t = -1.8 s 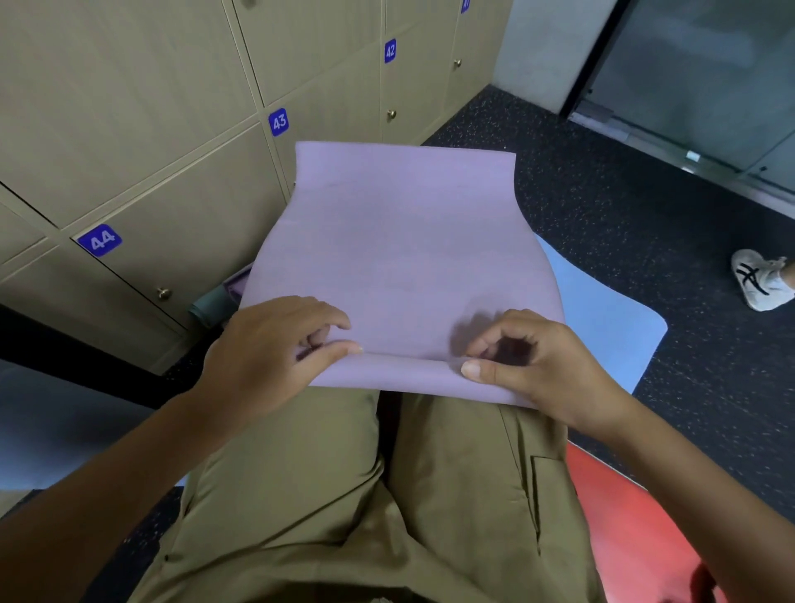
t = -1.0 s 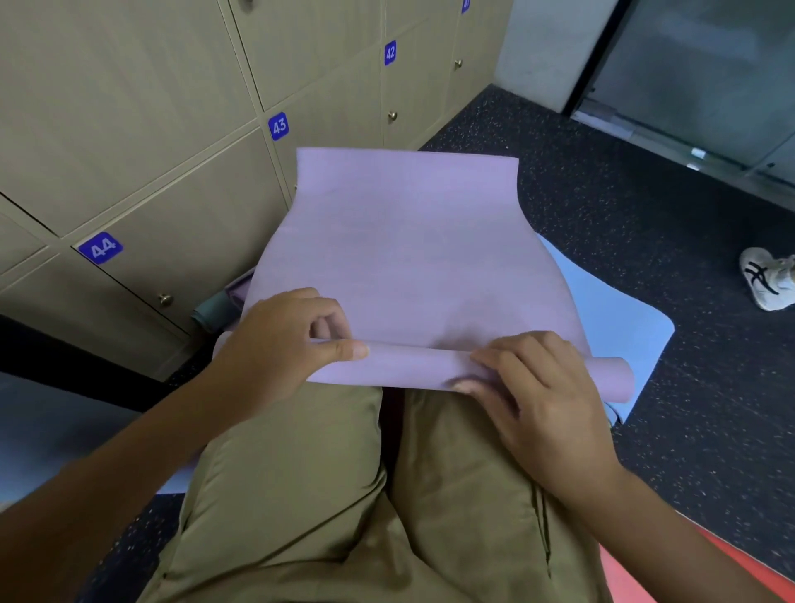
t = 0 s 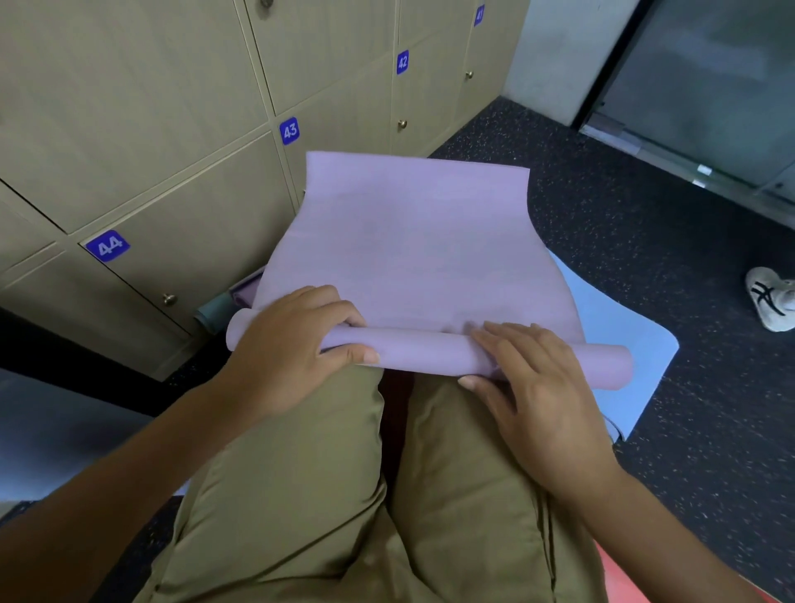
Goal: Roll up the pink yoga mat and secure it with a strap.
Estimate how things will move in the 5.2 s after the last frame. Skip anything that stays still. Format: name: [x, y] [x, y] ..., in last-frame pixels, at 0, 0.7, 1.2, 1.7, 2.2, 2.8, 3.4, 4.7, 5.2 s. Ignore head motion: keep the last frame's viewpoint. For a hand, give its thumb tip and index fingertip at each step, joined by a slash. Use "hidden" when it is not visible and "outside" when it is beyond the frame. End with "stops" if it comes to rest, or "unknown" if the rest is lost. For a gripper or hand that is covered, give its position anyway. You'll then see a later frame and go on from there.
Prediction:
pink yoga mat: [420, 276] [418, 260] [421, 253] [420, 246] [424, 237] [417, 228] [422, 226] [429, 238] [440, 225]
left hand: [376, 347]/[362, 336] [391, 347]/[378, 304] [396, 309]/[391, 290] [397, 323]/[380, 283] [400, 284]/[389, 275] [404, 287]/[390, 252] [407, 254]/[400, 243] [415, 243]/[393, 223] [436, 222]/[397, 195]
right hand: [467, 373]/[478, 331] [470, 325]/[469, 330] [471, 343]/[478, 299] [471, 305]/[463, 286] [468, 305]/[477, 275] [467, 266]/[465, 273] [462, 266]/[471, 249] [460, 225]/[476, 239] [475, 199]/[503, 218]

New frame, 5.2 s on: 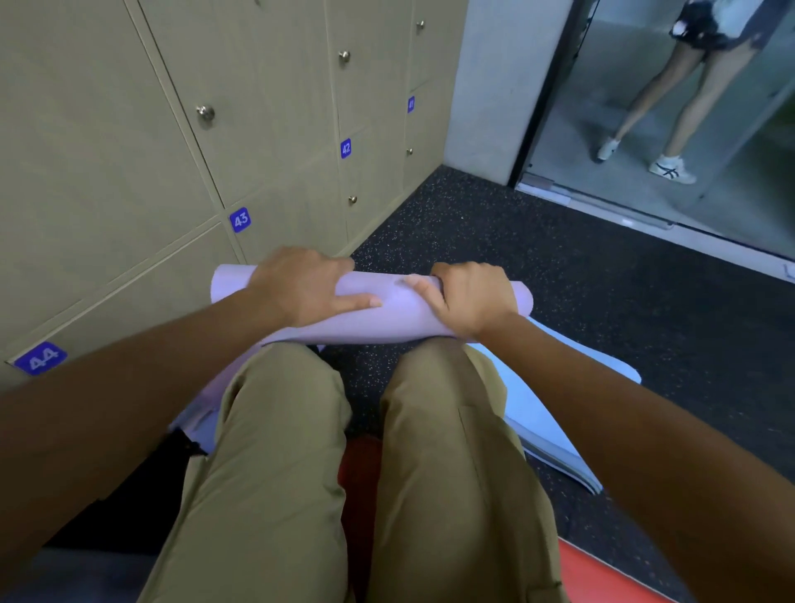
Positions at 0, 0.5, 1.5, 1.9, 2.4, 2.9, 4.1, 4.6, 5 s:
pink yoga mat: [383, 307] [375, 354] [371, 511] [371, 500] [372, 486] [375, 480] [387, 442] [381, 423] [375, 411]
left hand: [375, 310]/[339, 282] [362, 404]/[313, 341] outside/[318, 559] outside/[341, 526] [356, 571]/[352, 493] [355, 544]/[360, 471] [359, 510]/[366, 424] [363, 455]/[369, 382] [356, 435]/[364, 372]
right hand: [411, 282]/[444, 291] [420, 361]/[457, 344] [427, 602]/[466, 541] [419, 566]/[452, 531] [421, 545]/[444, 493] [418, 510]/[417, 473] [443, 464]/[425, 407] [438, 466]/[441, 399] [431, 435]/[429, 381]

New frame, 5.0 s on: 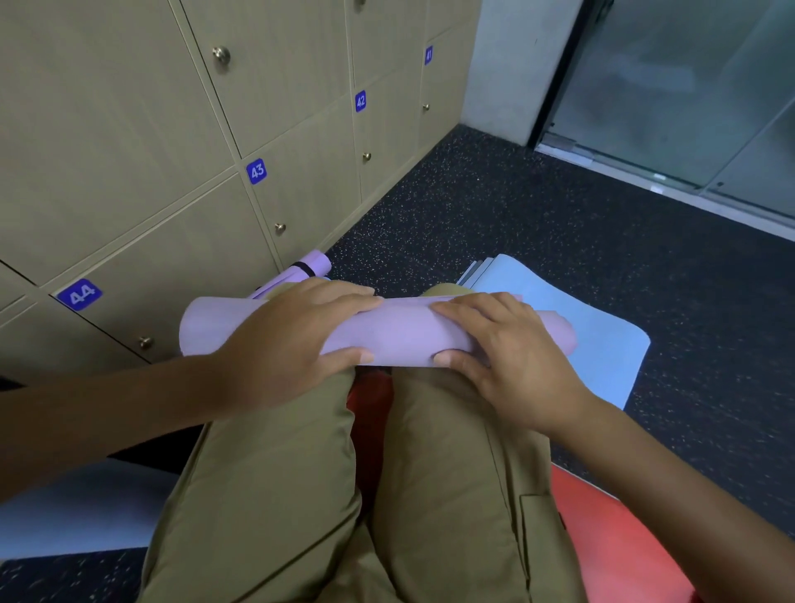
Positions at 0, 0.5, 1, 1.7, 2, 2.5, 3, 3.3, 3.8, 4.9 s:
pink yoga mat: [385, 332] [391, 320] [399, 299] [393, 270] [418, 258] [435, 244] [454, 200] [445, 194] [434, 272] [429, 287]
left hand: [368, 350]/[376, 298] [393, 363]/[387, 288] [399, 333]/[393, 274] [415, 313]/[403, 252] [433, 289]/[414, 237] [436, 273]/[417, 228] [488, 244]/[457, 183] [482, 235]/[455, 175] [461, 292]/[438, 234] [454, 217]/[441, 162]
right hand: [436, 353]/[436, 309] [443, 324]/[441, 289] [455, 327]/[467, 272] [465, 292]/[473, 259] [496, 274]/[524, 232] [522, 251]/[557, 177] [528, 145]/[591, 72] [513, 149]/[590, 20] [428, 210]/[459, 81] [422, 217]/[426, 138]

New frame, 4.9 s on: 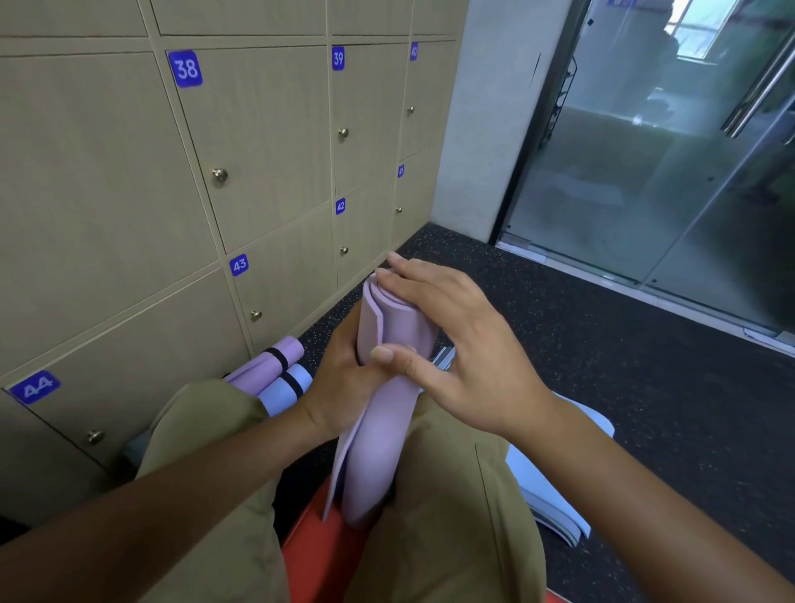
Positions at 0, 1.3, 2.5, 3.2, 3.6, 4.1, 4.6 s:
pink yoga mat: [388, 400] [430, 471] [424, 475] [422, 479] [420, 481] [417, 481] [383, 434]
black elastic strap: hidden outside outside outside [638, 601] [652, 556] [667, 510]
left hand: [410, 338]/[400, 289] [542, 506]/[521, 438] [540, 506]/[519, 435] [541, 507]/[516, 436] [539, 506]/[513, 436] [536, 505]/[510, 437] [537, 520]/[505, 445]
right hand: [380, 343]/[385, 277] [598, 454]/[599, 421] outside outside [643, 595]/[609, 540] [639, 540]/[605, 485] [641, 502]/[626, 440]

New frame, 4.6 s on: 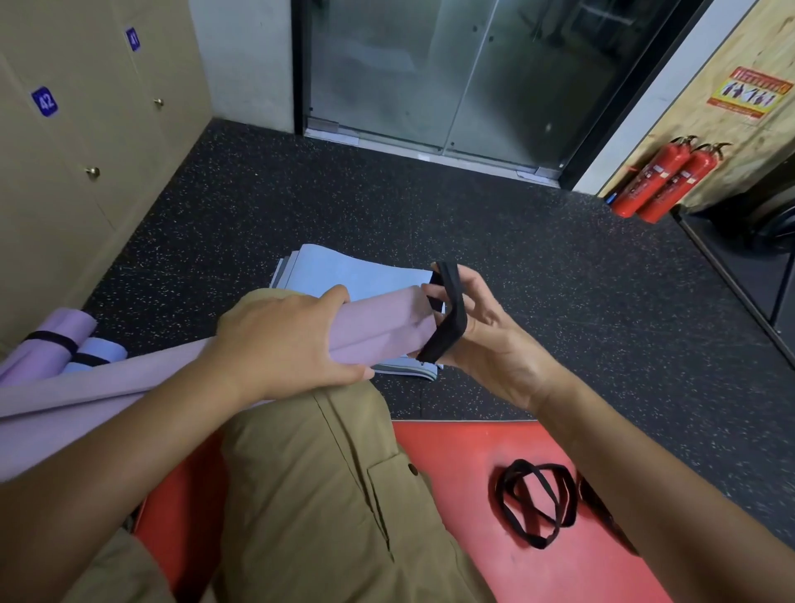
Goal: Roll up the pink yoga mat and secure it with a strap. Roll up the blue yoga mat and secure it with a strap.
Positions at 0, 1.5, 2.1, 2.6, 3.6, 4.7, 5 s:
pink yoga mat: [180, 367] [176, 362] [244, 329] outside outside [58, 366] [102, 368]
black elastic strap: [447, 313] [369, 338] [343, 292] [230, 189] [72, 288] [104, 356] [160, 371]
blue yoga mat: [360, 279] [360, 279] [360, 279] [360, 279] [360, 279] [290, 276] [301, 282]
left hand: [372, 375]/[330, 322] [413, 330]/[396, 279] [365, 280]/[360, 266] [221, 239]/[214, 188] [82, 315]/[47, 284] [128, 346]/[77, 316] [145, 338]/[113, 315]
right hand: [441, 319]/[429, 275] [384, 337]/[368, 302] [393, 276]/[380, 238] [277, 162]/[270, 122] [221, 263]/[223, 259] [270, 339]/[281, 309] [275, 333]/[283, 317]

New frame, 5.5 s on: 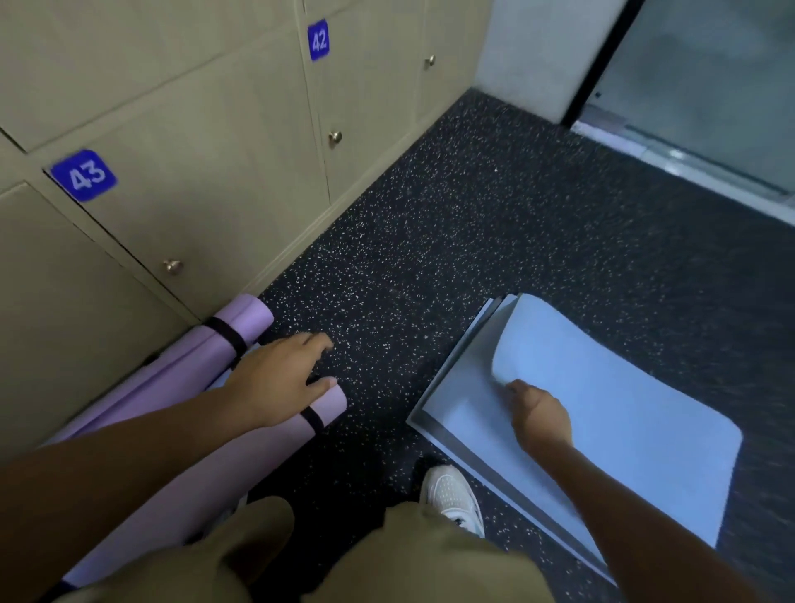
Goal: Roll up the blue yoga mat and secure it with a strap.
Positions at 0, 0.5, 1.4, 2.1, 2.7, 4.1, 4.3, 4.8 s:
blue yoga mat: [627, 423] [669, 391] outside outside outside hidden hidden hidden
left hand: [336, 374]/[331, 345] [476, 401]/[456, 374] unknown
right hand: [521, 401]/[509, 390] [784, 450]/[752, 432] unknown

